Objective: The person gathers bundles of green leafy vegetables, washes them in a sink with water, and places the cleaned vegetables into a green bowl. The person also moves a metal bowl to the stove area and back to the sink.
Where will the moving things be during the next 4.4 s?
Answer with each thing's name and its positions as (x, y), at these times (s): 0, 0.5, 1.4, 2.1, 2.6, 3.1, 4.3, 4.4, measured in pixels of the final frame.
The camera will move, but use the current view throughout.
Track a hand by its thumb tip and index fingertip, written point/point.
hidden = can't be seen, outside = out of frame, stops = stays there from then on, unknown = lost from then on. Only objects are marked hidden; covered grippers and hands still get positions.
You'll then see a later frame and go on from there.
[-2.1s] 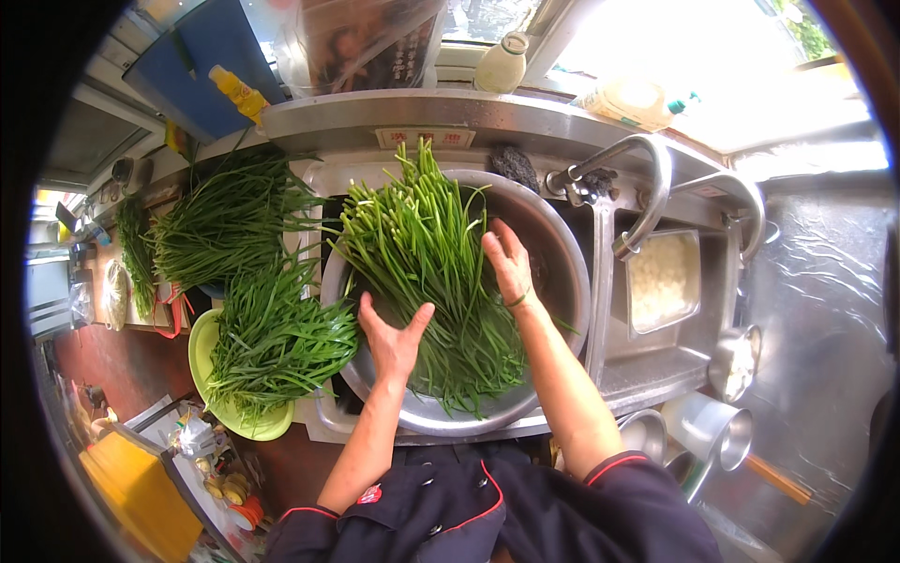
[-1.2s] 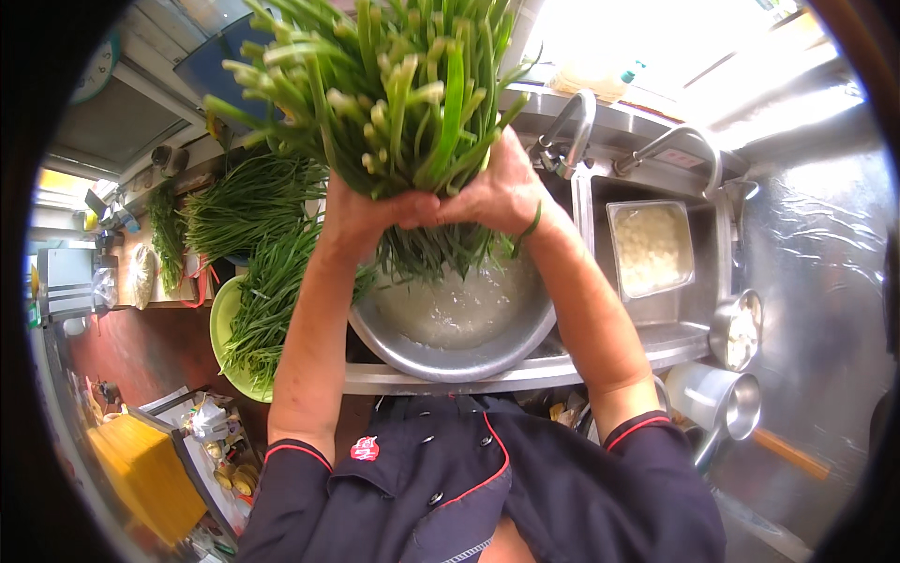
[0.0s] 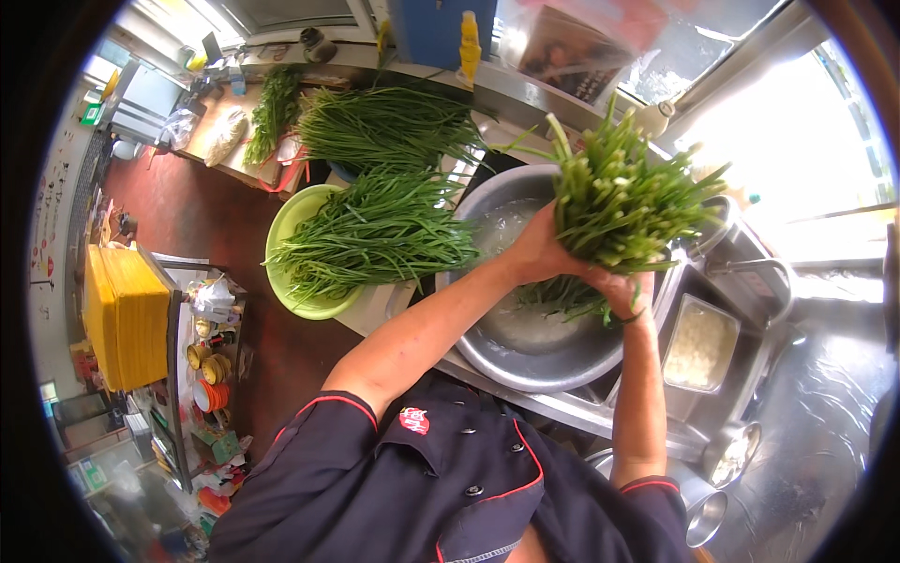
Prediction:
bunch of green garlic chives: (612, 218) (643, 199) (572, 132) (339, 203) (355, 221) (342, 215) stops
single loose chive leaf: hidden hidden hidden (482, 274) (482, 274) (482, 274) (529, 262) (533, 267)
left hand: (603, 279)/(601, 200) (616, 295)/(650, 169) (477, 271)/(547, 50) (326, 189)/(341, 166) (346, 207)/(319, 176) (328, 222)/(326, 192) (325, 245)/(342, 222) (322, 249)/(338, 224)
right hand: (578, 269)/(593, 232) (606, 247)/(653, 203) (535, 191)/(575, 125) (312, 202)/(336, 185) (375, 213)/(377, 218) (393, 217)/(381, 223) (526, 280)/(532, 285) (531, 282)/(537, 286)

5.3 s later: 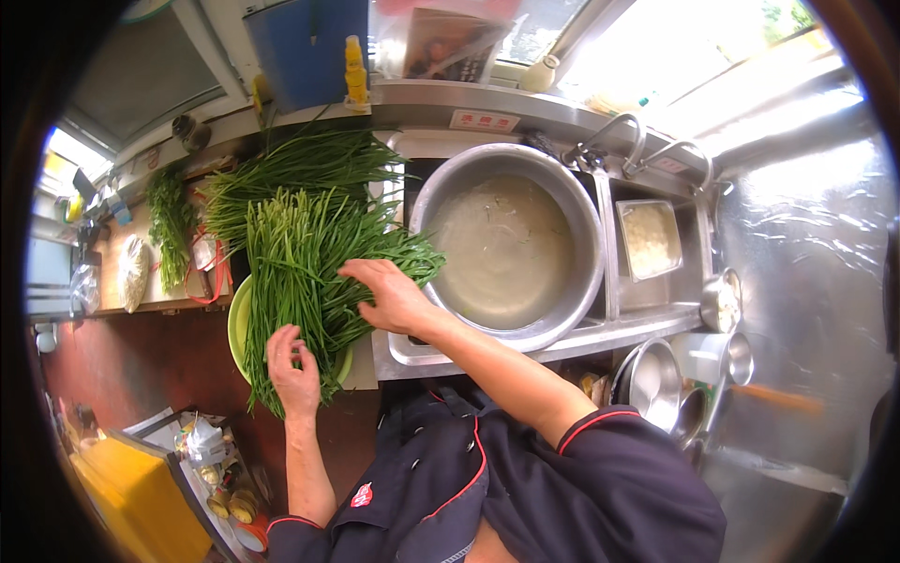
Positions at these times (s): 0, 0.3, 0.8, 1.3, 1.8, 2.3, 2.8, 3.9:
left hand: (301, 349)/(298, 329) (414, 345)/(413, 326) (423, 307)/(415, 300) (421, 306)/(415, 299) (422, 322)/(411, 314) (418, 320)/(413, 312) (426, 306)/(422, 298) (434, 305)/(433, 298)
right hand: (366, 293)/(357, 275) (531, 271)/(544, 256) (576, 222)/(590, 229) (578, 227)/(587, 224) (597, 266)/(611, 256) (573, 311)/(585, 301) (563, 336)/(571, 329) (629, 395)/(607, 387)

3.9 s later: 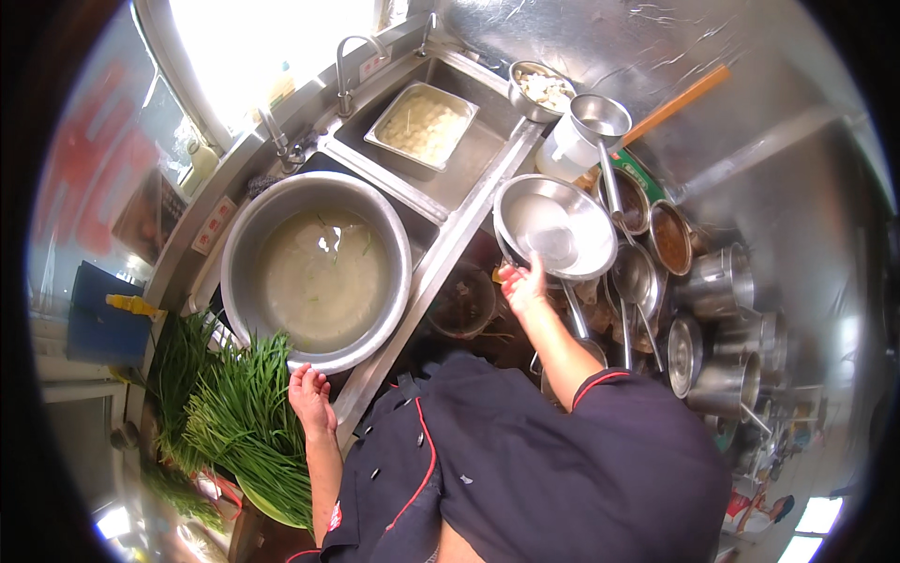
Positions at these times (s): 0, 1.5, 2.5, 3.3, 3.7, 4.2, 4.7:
shiny steel bowl: (555, 227) (488, 197) (473, 184) (425, 184) (479, 173) (378, 194) (329, 226)
right hand: (534, 250)/(514, 263) (513, 246)/(506, 250) (508, 239)/(507, 240) (492, 233)/(507, 197) (508, 234)/(507, 233) (440, 233)/(441, 219) (380, 239)/(384, 198)

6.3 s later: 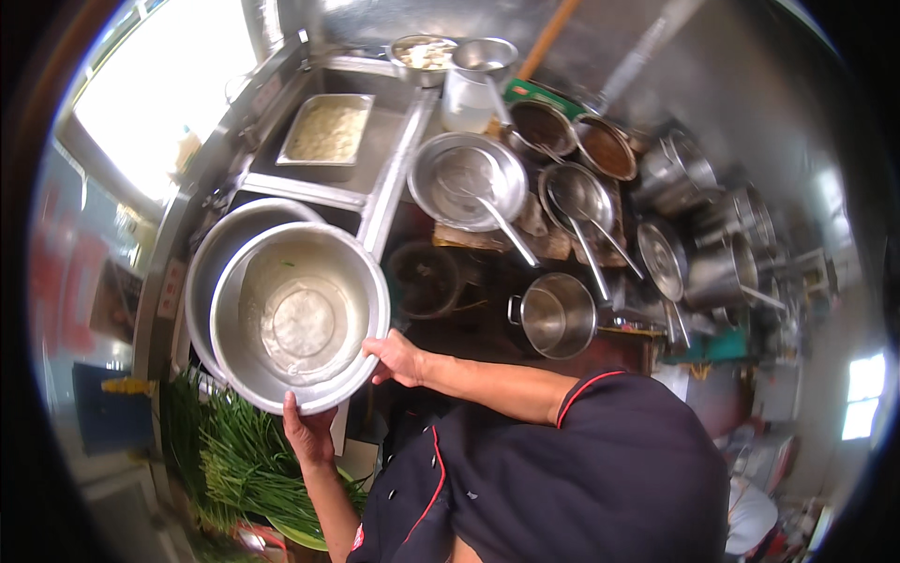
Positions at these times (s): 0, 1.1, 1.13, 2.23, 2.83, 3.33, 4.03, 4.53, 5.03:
shiny steel bowl: (300, 318) (531, 368) (543, 370) (721, 408) (745, 420) (741, 426) (738, 413) (737, 410) (743, 402)
rusty metal drawer tray with handle: hidden hidden hidden (736, 371) (736, 371) (736, 371) (735, 370) (727, 381) (722, 385)
left hand: (285, 397)/(295, 381) (478, 439)/(475, 427) (490, 441)/(489, 429) (707, 418)/(704, 410) (741, 425)/(734, 422) (717, 377)/(713, 377) (721, 386)/(719, 391) (717, 414)/(715, 420) (716, 418)/(714, 422)
right hand: (361, 347)/(354, 349) (551, 431)/(539, 427) (559, 431)/(547, 426) (712, 444)/(709, 439) (736, 450)/(735, 447) (743, 450)/(742, 448) (739, 438)/(741, 435) (743, 433)/(742, 432) (749, 422)/(748, 420)

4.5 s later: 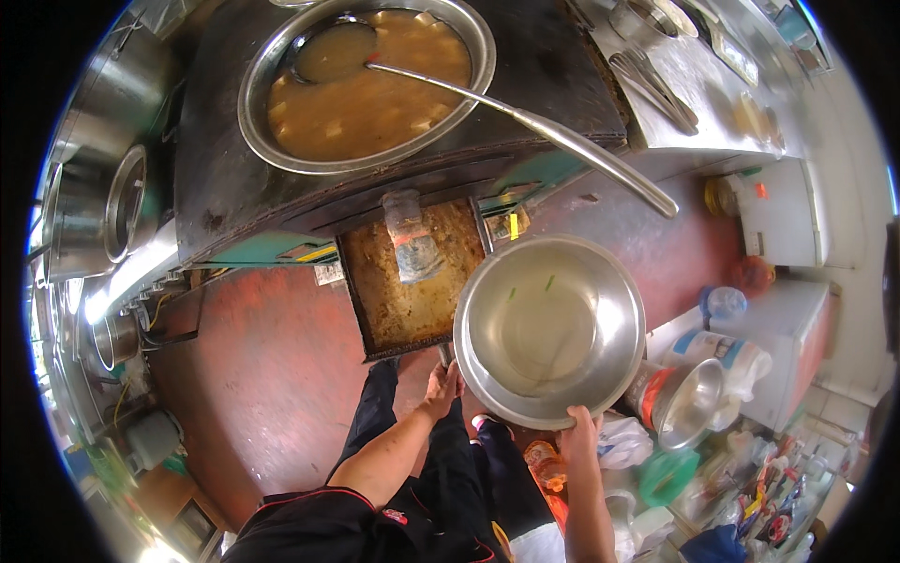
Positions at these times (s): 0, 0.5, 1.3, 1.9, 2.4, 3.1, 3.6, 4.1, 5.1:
shiny steel bowl: (550, 332) (534, 318) (529, 295) (512, 289) (538, 312) (553, 370) (537, 368) (262, 388) (104, 420)
rusty metal drawer tray with handle: (415, 274) (412, 286) (409, 288) (408, 288) (409, 287) (400, 244) (392, 249) stops
left hand: (455, 359)/(458, 373) (464, 367)/(466, 373) (467, 365)/(469, 374) (469, 364)/(470, 374) (469, 363)/(469, 369) (453, 300)/(449, 310) (423, 359)/(422, 360) (296, 481)/(302, 483) (242, 507)/(242, 509)
right hand: (573, 409)/(583, 400) (568, 391)/(574, 378) (563, 372)/(571, 357) (545, 384)/(572, 355) (546, 402)/(568, 388) (541, 458)/(557, 450) (560, 456)/(539, 453) (344, 481)/(351, 458) (105, 404)/(106, 405)

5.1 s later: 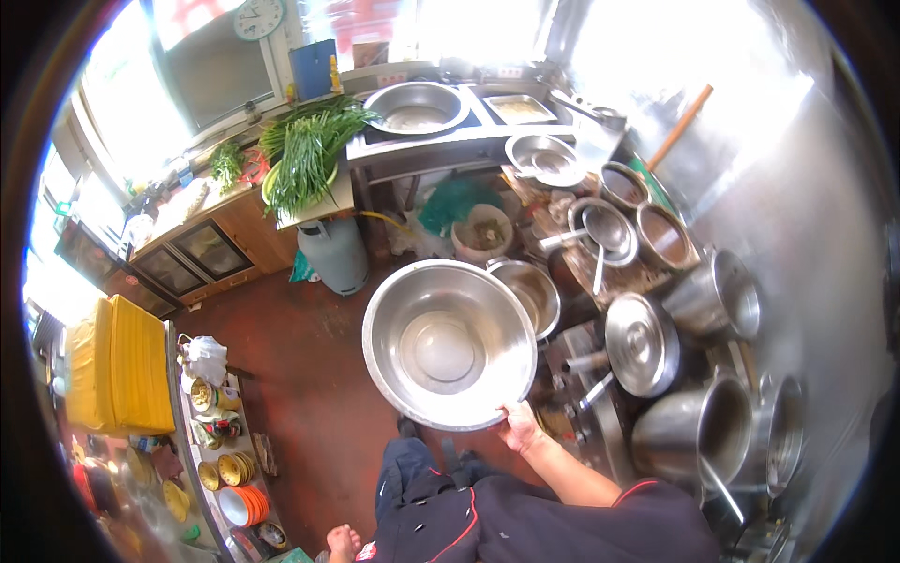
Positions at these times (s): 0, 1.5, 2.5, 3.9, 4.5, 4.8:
shiny steel bowl: (449, 345) (422, 124) (435, 112) (499, 486) outside outside
left hand: (348, 522)/(346, 524) (334, 304)/(335, 310) (311, 270)/(311, 275) (409, 337)/(401, 341) (561, 529)/(559, 531) (521, 562)/(515, 561)
right hand: (497, 402)/(492, 397) (442, 134)/(452, 128) (453, 132)/(451, 134) (437, 517)/(446, 515) outside outside

